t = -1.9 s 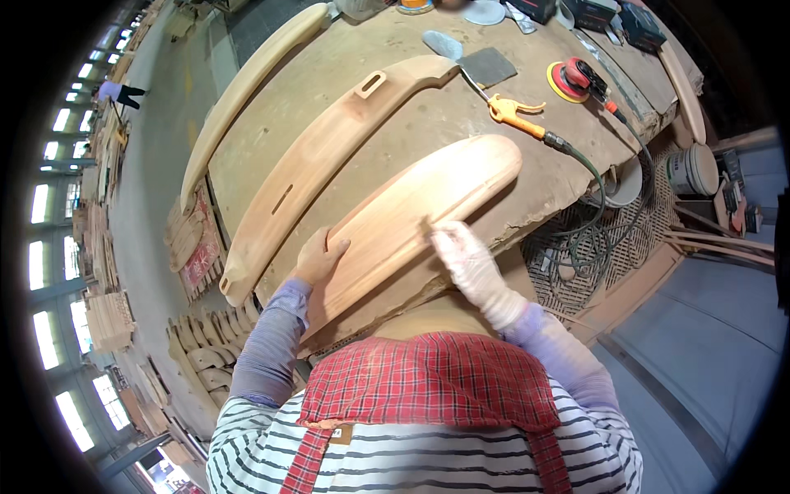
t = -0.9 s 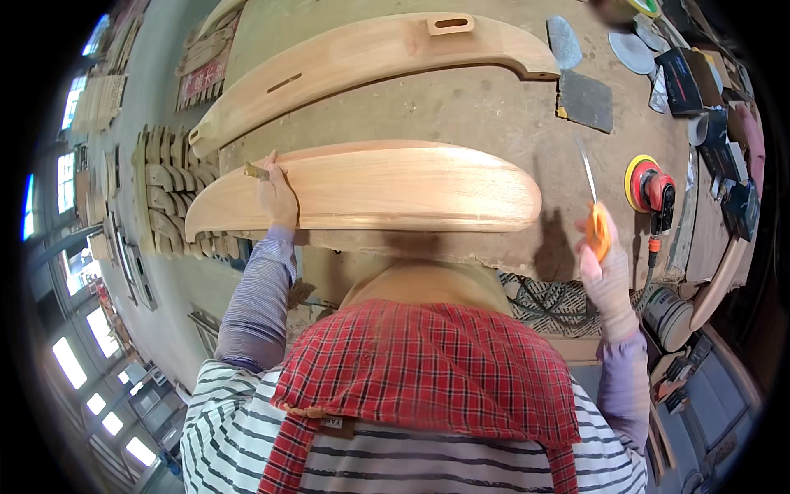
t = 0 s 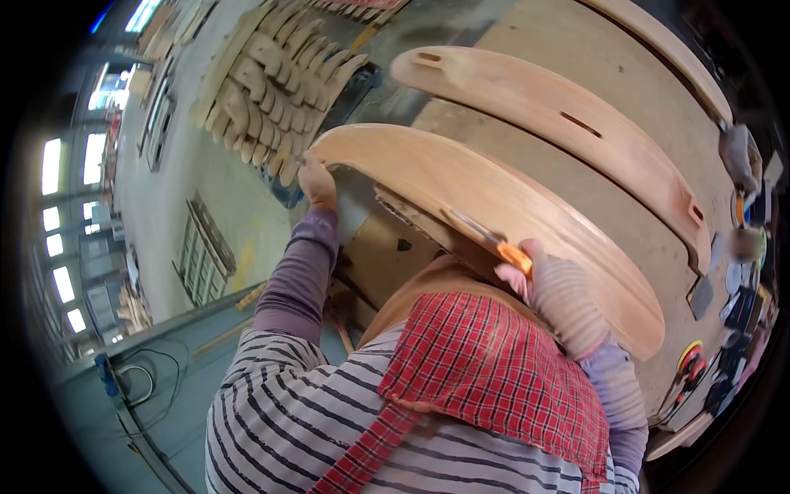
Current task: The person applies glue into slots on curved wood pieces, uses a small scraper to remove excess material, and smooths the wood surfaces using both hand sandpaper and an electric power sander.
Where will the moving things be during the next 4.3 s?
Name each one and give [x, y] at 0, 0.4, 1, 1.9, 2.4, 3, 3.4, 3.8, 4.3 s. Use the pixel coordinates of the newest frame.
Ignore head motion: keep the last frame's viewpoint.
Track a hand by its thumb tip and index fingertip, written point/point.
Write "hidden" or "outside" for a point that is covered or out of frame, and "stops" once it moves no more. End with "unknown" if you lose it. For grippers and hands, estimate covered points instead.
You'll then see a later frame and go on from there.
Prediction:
curved wooden armrest piece: [500, 207] [473, 183] [506, 209] [582, 266] [582, 267] [577, 261] [571, 257] [537, 236] [508, 215]
orange air blow gun: [512, 254] [436, 200] [603, 322] [694, 320] stops
small yellow-handled scraper: [300, 159] [295, 150] [304, 145] [648, 333] [644, 344] [628, 326] [632, 325] [630, 328] [483, 261]
left hand: [309, 150]/[325, 156] [310, 145]/[328, 149] [316, 138]/[329, 144] [612, 363]/[599, 366] [577, 222]/[579, 208] [577, 224]/[578, 208] [578, 222]/[578, 207] [538, 204]/[545, 170] [350, 133]/[355, 122]
right hand: [505, 271]/[527, 254] [443, 197]/[463, 186] [586, 330]/[607, 317] [639, 338]/[629, 325] [646, 362]/[651, 352] [628, 336]/[626, 337] [643, 331]/[635, 333] [636, 341]/[631, 333] [486, 272]/[481, 271]

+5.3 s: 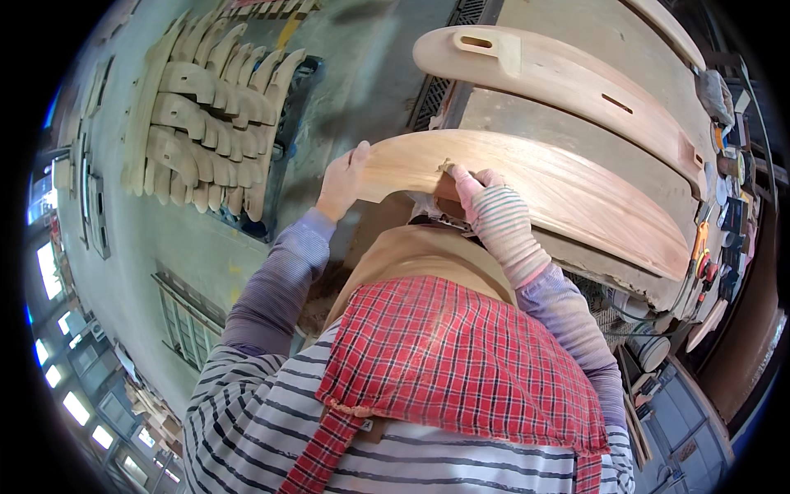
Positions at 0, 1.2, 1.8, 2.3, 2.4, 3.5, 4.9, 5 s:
curved wooden armrest piece: [549, 191] [560, 172] [573, 176] [582, 174] [578, 172] [577, 179] [566, 188] [567, 188]
small yellow-handled scraper: [448, 168] [633, 226] [623, 160] [642, 143] [635, 150] [502, 189] [467, 199] [464, 195]
left hand: [366, 143]/[369, 154] [364, 118]/[394, 119] [336, 115]/[367, 117] [393, 168]/[388, 131] [394, 174]/[388, 138] [401, 201]/[393, 165] [406, 212]/[400, 177] [404, 213]/[398, 179]
right hand: [468, 197]/[461, 172] [618, 244]/[636, 228] [615, 173]/[622, 162] [637, 165]/[643, 149] [624, 179]/[633, 158] [505, 221]/[511, 197] [484, 228]/[484, 201] [483, 230]/[478, 204]

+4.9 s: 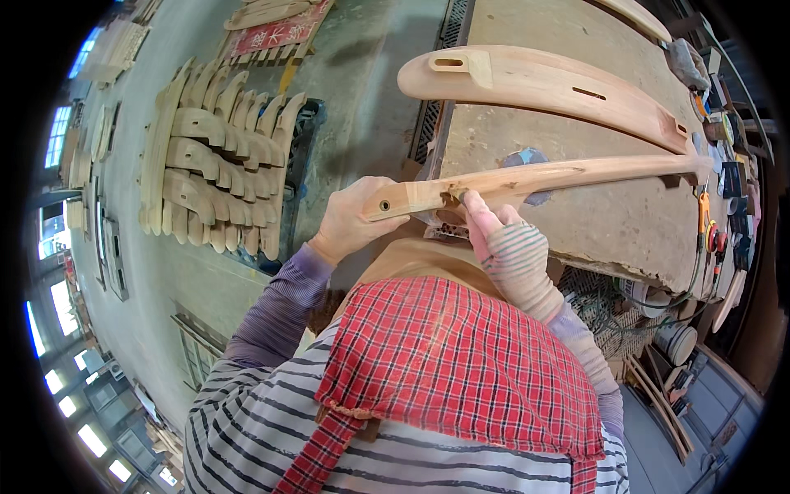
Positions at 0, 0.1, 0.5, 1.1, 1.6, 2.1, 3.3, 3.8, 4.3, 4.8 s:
curved wooden armrest piece: [549, 175] [551, 175] [558, 179] [583, 177] [581, 177] [589, 168] [634, 163] [629, 158] [634, 161] [637, 158]
small yellow-handled scraper: [458, 198] [455, 196] [459, 210] [585, 179] [568, 185] [590, 176] [706, 187] [693, 169] [694, 175] [685, 174]
left hand: [406, 218]/[397, 188] [404, 219]/[396, 189] [401, 224]/[397, 196] [392, 227]/[396, 191] [392, 230]/[395, 193] [382, 222]/[384, 187] [591, 179]/[598, 149] [589, 171]/[591, 138] [591, 171]/[596, 140] [602, 167]/[601, 137]
right hand: [478, 222]/[473, 197] [478, 226]/[469, 201] [480, 234]/[479, 210] [584, 203]/[598, 185] [562, 210]/[577, 189] [584, 197]/[597, 177] [701, 196]/[711, 189] [684, 185]/[694, 177] [692, 190]/[699, 180] [684, 194]/[690, 181]

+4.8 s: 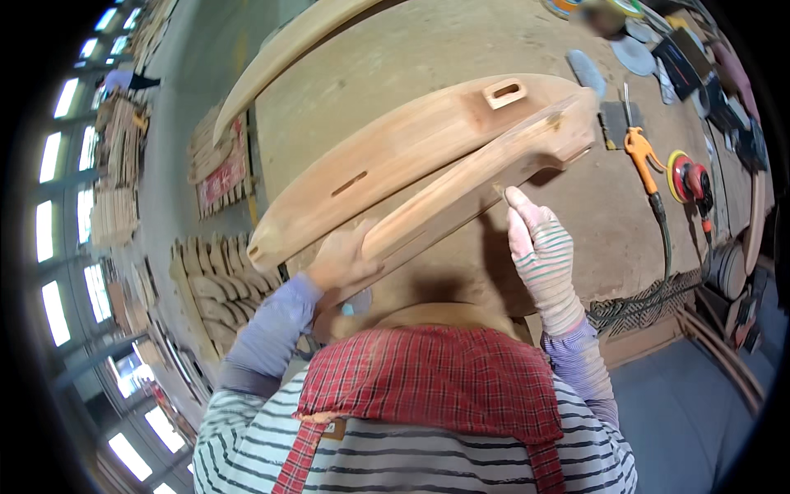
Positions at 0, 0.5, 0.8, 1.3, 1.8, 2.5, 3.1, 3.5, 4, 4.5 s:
curved wooden armrest piece: [426, 220] [412, 221] [405, 216] [329, 92] [351, 100] [343, 103] stops
curved wooden armrest piece: [370, 163] [370, 163] [370, 163] [370, 163] [370, 163] [396, 216] [422, 262] [438, 259] [420, 253] [465, 273]
small yellow-handled scraper: [502, 194] [425, 199] [461, 224] [511, 178] [533, 92] [524, 135] [577, 308] [574, 295] [643, 248] [463, 296]
left hand: [381, 267]/[381, 223] [382, 253]/[388, 212] [370, 260]/[379, 214] [290, 136]/[298, 101] [326, 108]/[329, 94] [375, 233]/[358, 194] [395, 286]/[387, 236] [381, 283]/[365, 252] [327, 340]/[313, 331] [485, 292]/[499, 311]
right hand: [517, 221]/[513, 201] [444, 224]/[434, 195] [475, 249]/[470, 220] [512, 201]/[518, 176] [537, 111]/[538, 93] [525, 149]/[525, 139] [574, 320]/[577, 307] [582, 306]/[576, 298] [647, 261]/[638, 252] [594, 246]/[609, 220]

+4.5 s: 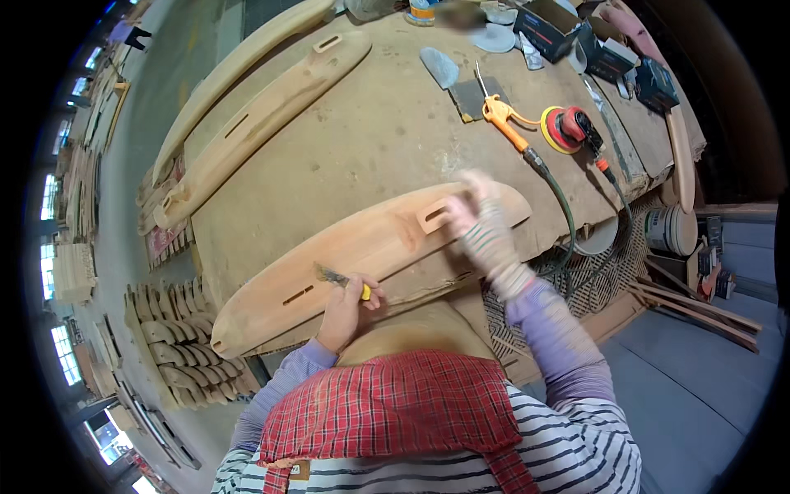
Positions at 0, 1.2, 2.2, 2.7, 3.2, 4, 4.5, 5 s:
curved wooden armrest piece: [336, 257] [361, 247] [301, 283] [262, 300] [311, 277] [365, 238] [355, 246] [350, 247]
orange air blow gun: [500, 117] [563, 187] [303, 246] [259, 313] [448, 281] [522, 127] stops
small yellow-handled scraper: [338, 279] [374, 218] [241, 366] [231, 366] [231, 371] [501, 209] [497, 198] [492, 195]
left hand: [358, 272]/[379, 291] [389, 208]/[406, 209] [241, 356]/[247, 347] [229, 358]/[232, 345] [231, 359]/[234, 349] [518, 248]/[519, 259] [389, 208]/[385, 203] [391, 207]/[387, 203]
right hand: [453, 205]/[464, 177] [570, 202]/[566, 181] [300, 268]/[309, 243] [248, 323]/[256, 302] [439, 287]/[436, 257] [514, 213]/[498, 219] [523, 203]/[505, 189] [518, 195]/[499, 188]

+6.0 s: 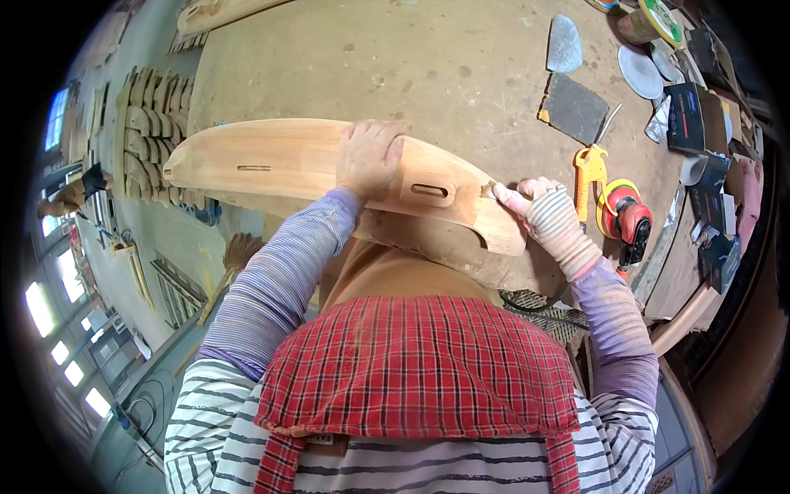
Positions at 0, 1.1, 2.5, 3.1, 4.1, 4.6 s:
curved wooden armrest piece: [309, 158] [290, 159] [267, 156] [209, 163] [198, 160] [151, 159]
small yellow-handled scraper: [489, 191] [498, 196] [242, 206] [213, 178] [223, 176] [190, 158]
left hand: [400, 140]/[401, 133] [280, 150]/[263, 126] [198, 162]/[198, 136] [193, 171]/[204, 138] [190, 179]/[199, 142] [187, 181]/[188, 159]
right hand: [518, 205]/[500, 190] [511, 212]/[501, 196] [241, 212]/[246, 204] [217, 180]/[220, 190] [224, 190]/[227, 184] [189, 171]/[190, 161]

